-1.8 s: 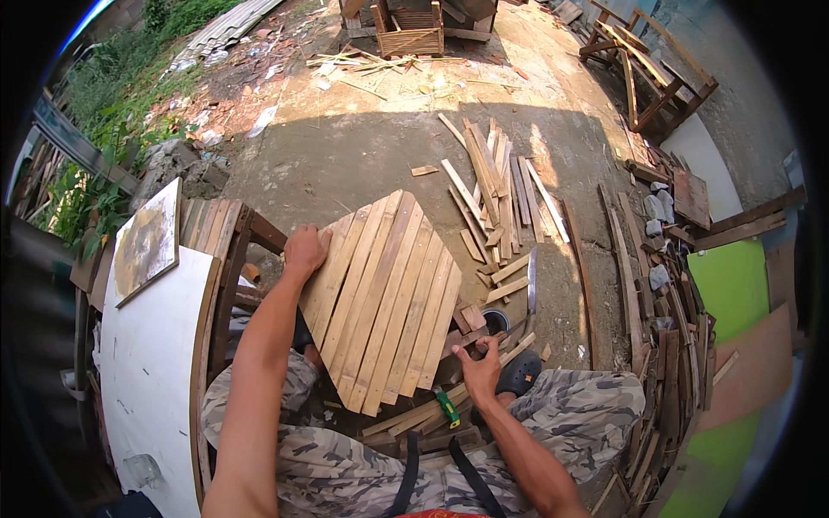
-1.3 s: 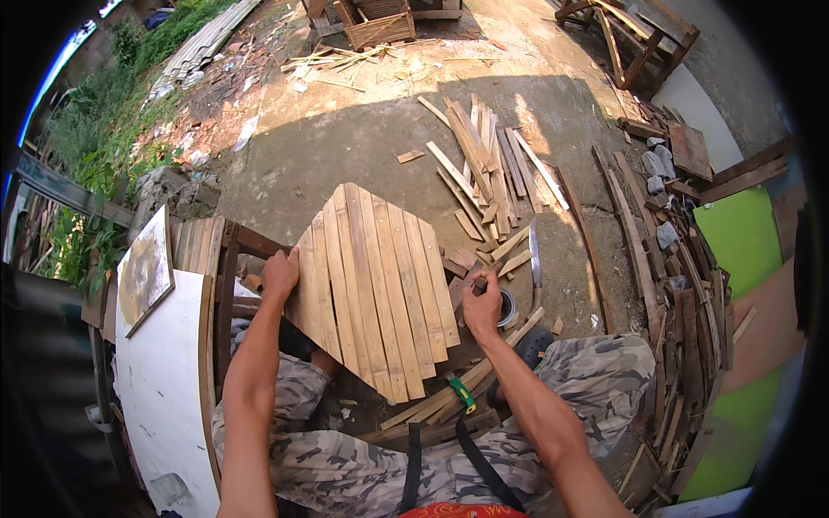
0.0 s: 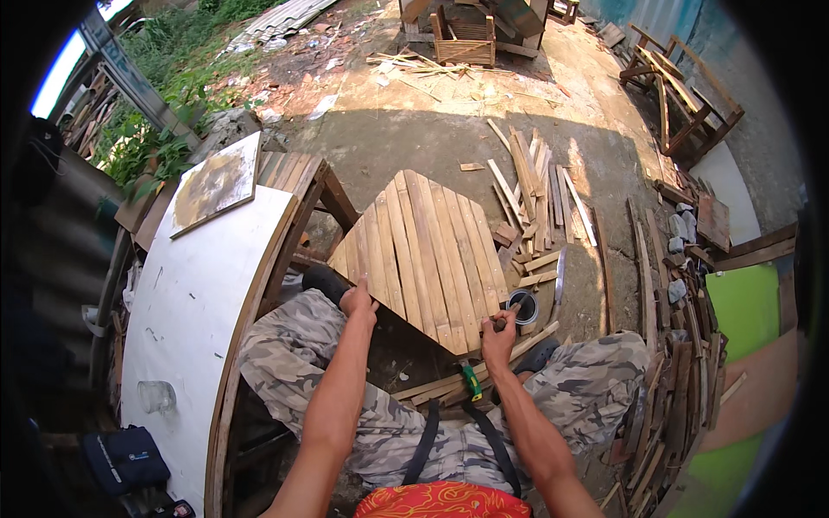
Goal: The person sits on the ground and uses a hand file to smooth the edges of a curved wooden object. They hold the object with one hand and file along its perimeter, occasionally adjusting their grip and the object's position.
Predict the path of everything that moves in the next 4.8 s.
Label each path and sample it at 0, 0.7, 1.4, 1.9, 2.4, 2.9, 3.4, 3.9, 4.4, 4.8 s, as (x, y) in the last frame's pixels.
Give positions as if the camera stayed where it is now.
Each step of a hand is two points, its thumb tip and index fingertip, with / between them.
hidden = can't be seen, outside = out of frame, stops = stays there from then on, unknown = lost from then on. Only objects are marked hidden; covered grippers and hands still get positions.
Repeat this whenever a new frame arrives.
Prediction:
slatted wooden panel: (420, 262) (442, 253) (435, 260) (435, 259) (437, 259) (435, 260) (431, 259) (435, 259) (431, 266) (426, 278)
wooden-handled hand saw: (506, 316) (531, 276) (523, 273) (518, 282) (518, 293) (529, 318) (531, 323) (519, 313) stops
left hand: (363, 275)/(365, 285) (386, 292)/(394, 299) (451, 315)/(464, 326) (431, 311)/(454, 329) (418, 312)/(442, 333) (455, 322)/(465, 328) (478, 325)/(482, 335) (405, 310)/(404, 313) (397, 312)/(404, 311) (389, 320)/(401, 318)
right hand: (486, 318)/(497, 318) (512, 289)/(521, 282) (497, 286)/(508, 282) (498, 288)/(506, 289) (504, 293)/(511, 296) (516, 320)/(521, 322) (516, 325)/(522, 328) (503, 317)/(511, 316) stops

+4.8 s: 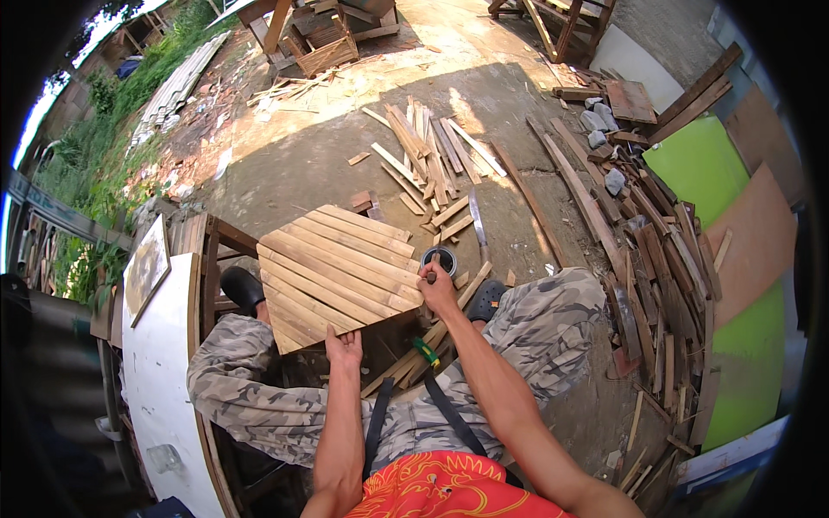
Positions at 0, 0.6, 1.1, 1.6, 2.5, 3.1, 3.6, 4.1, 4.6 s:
wooden-handled hand saw: (433, 268) (443, 277) (443, 277) (447, 266) (461, 261) (416, 256) (405, 269) (404, 264) (406, 272)
left hand: (325, 325)/(336, 319) (331, 322)/(347, 321) (365, 317)/(384, 334) (417, 231)/(403, 222) (437, 249)/(435, 246) (389, 235)/(374, 218) (388, 233)/(374, 216) stops
right hand: (418, 280)/(423, 276) (425, 292)/(435, 262) (426, 300)/(433, 266) (424, 302)/(428, 270) (445, 291)/(465, 262) (420, 296)/(433, 270) (410, 317)/(425, 285) (411, 322)/(424, 293) (420, 334)/(429, 304)

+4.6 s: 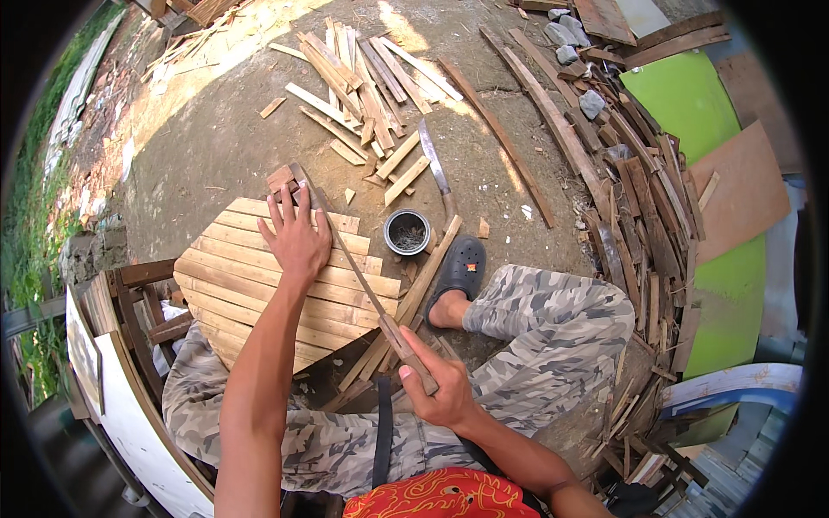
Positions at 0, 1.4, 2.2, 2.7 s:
wooden-handled hand saw: (367, 287) (354, 269) (335, 236) (325, 224)
right hand: (406, 371)/(408, 327) (376, 339)/(381, 290) (349, 279)/(357, 239) (342, 250)/(351, 214)

